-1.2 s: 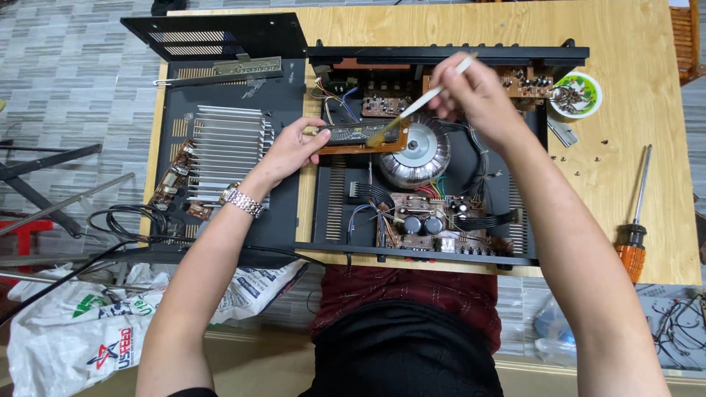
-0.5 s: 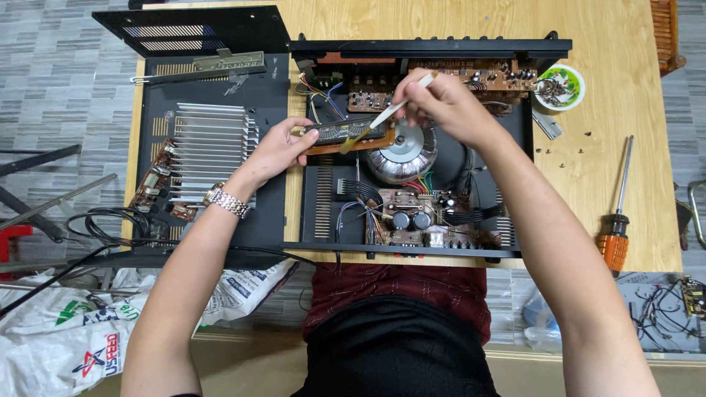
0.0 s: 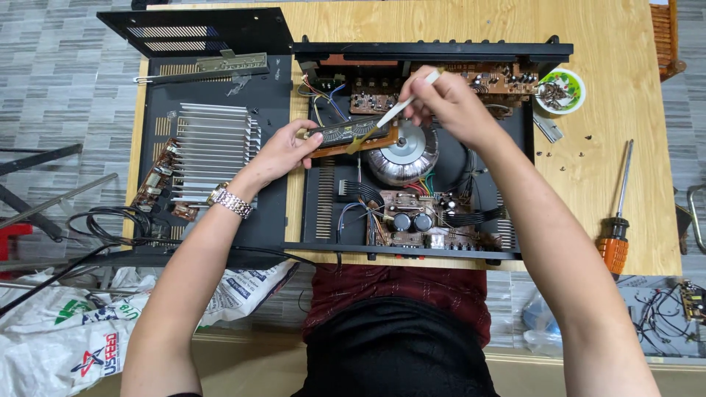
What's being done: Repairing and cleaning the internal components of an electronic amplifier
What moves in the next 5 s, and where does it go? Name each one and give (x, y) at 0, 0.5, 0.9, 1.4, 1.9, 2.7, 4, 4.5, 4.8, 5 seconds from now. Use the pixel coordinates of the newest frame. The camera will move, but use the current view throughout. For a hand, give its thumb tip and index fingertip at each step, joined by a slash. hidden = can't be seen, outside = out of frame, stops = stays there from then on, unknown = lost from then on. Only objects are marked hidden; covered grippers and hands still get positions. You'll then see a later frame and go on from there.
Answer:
white-handled paintbrush: (393, 112) (394, 111) (391, 113) (359, 134) (354, 136) (386, 118) (373, 105) (383, 112) (403, 91) (409, 89)
right hand: (414, 82)/(403, 99) (413, 83)/(402, 100) (413, 86)/(402, 100) (373, 120)/(365, 120) (370, 123)/(366, 123) (405, 86)/(398, 96) (403, 87)/(390, 94) (409, 80)/(398, 92) (438, 58)/(424, 71) (447, 51)/(432, 70)

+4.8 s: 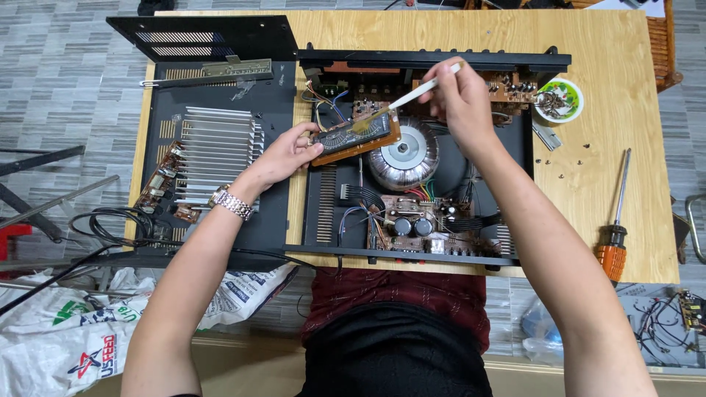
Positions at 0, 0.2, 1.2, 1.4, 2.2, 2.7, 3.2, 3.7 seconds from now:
white-handled paintbrush: (406, 98) (412, 96) (411, 96) (399, 101) (415, 92) (414, 89) (404, 100) (384, 108)
right hand: (440, 66)/(427, 79) (450, 60)/(435, 78) (443, 62)/(434, 79) (429, 70)/(415, 90) (454, 58)/(436, 76) (452, 56)/(435, 75) (434, 69)/(425, 86) (417, 81)/(404, 95)

